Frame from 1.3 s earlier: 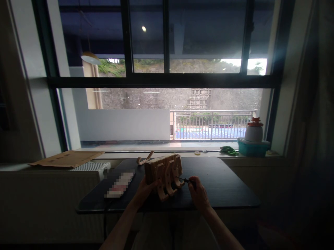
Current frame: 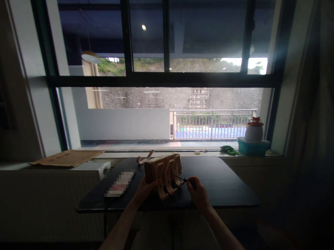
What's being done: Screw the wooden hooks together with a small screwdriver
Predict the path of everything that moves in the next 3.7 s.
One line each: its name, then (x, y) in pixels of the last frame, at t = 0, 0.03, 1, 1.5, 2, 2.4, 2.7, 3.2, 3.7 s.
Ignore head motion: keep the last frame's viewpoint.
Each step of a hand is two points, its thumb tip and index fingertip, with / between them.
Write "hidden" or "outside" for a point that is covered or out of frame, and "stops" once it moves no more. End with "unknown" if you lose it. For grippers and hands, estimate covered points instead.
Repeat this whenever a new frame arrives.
left hand: (159, 179)/(157, 172) (159, 179)/(157, 172) (160, 179)/(158, 172) (159, 179)/(158, 172) (159, 179)/(157, 172) (159, 180)/(157, 172) (158, 179)/(153, 169) (173, 167)/(169, 152) (168, 171)/(172, 156)

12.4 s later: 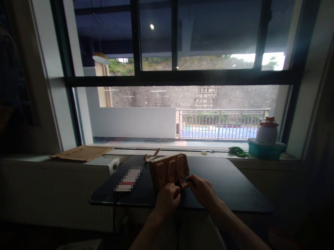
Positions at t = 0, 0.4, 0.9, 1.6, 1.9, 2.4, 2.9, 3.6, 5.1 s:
left hand: (178, 194)/(181, 195) (178, 194)/(180, 195) (178, 195)/(180, 195) (178, 195)/(181, 196) (178, 195)/(180, 197) (177, 195)/(180, 197) (179, 195)/(180, 196) (186, 196)/(187, 188) (183, 195)/(185, 189)
right hand: (190, 182)/(188, 181) (192, 183)/(186, 181) (192, 184)/(189, 181) (194, 185)/(189, 183) (192, 184)/(188, 183) (192, 185)/(188, 185) (194, 183)/(192, 179) (194, 184)/(192, 185) (192, 183)/(191, 187)

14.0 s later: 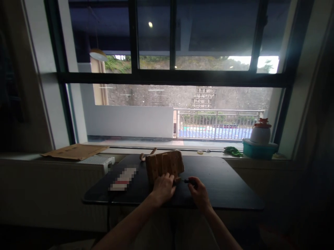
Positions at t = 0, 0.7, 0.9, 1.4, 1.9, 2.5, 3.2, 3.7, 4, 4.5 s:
brown block with three wooden hooks: (165, 169) (167, 173) (169, 176) (168, 176) (168, 176) (168, 178) (168, 177) (170, 167) (169, 161) (167, 160)
small black screwdriver: (189, 182) (184, 186) (190, 184) (183, 185) (184, 185) (184, 184) (186, 183) (184, 173) (184, 168) hidden
left hand: (174, 186)/(174, 181) (174, 166)/(174, 158) (175, 170)/(175, 158) (174, 169)/(175, 157) (173, 170)/(175, 158) (172, 169)/(176, 161) (172, 169)/(176, 159) (175, 157)/(174, 153) (175, 149)/(174, 139) (156, 150)/(155, 149)
right hand: (189, 183)/(188, 180) (188, 190)/(184, 187) (192, 188)/(188, 184) (187, 189)/(183, 184) (188, 189)/(184, 184) (187, 185)/(182, 183) (187, 184)/(183, 182) (185, 174)/(182, 172) (185, 168)/(182, 167) unknown

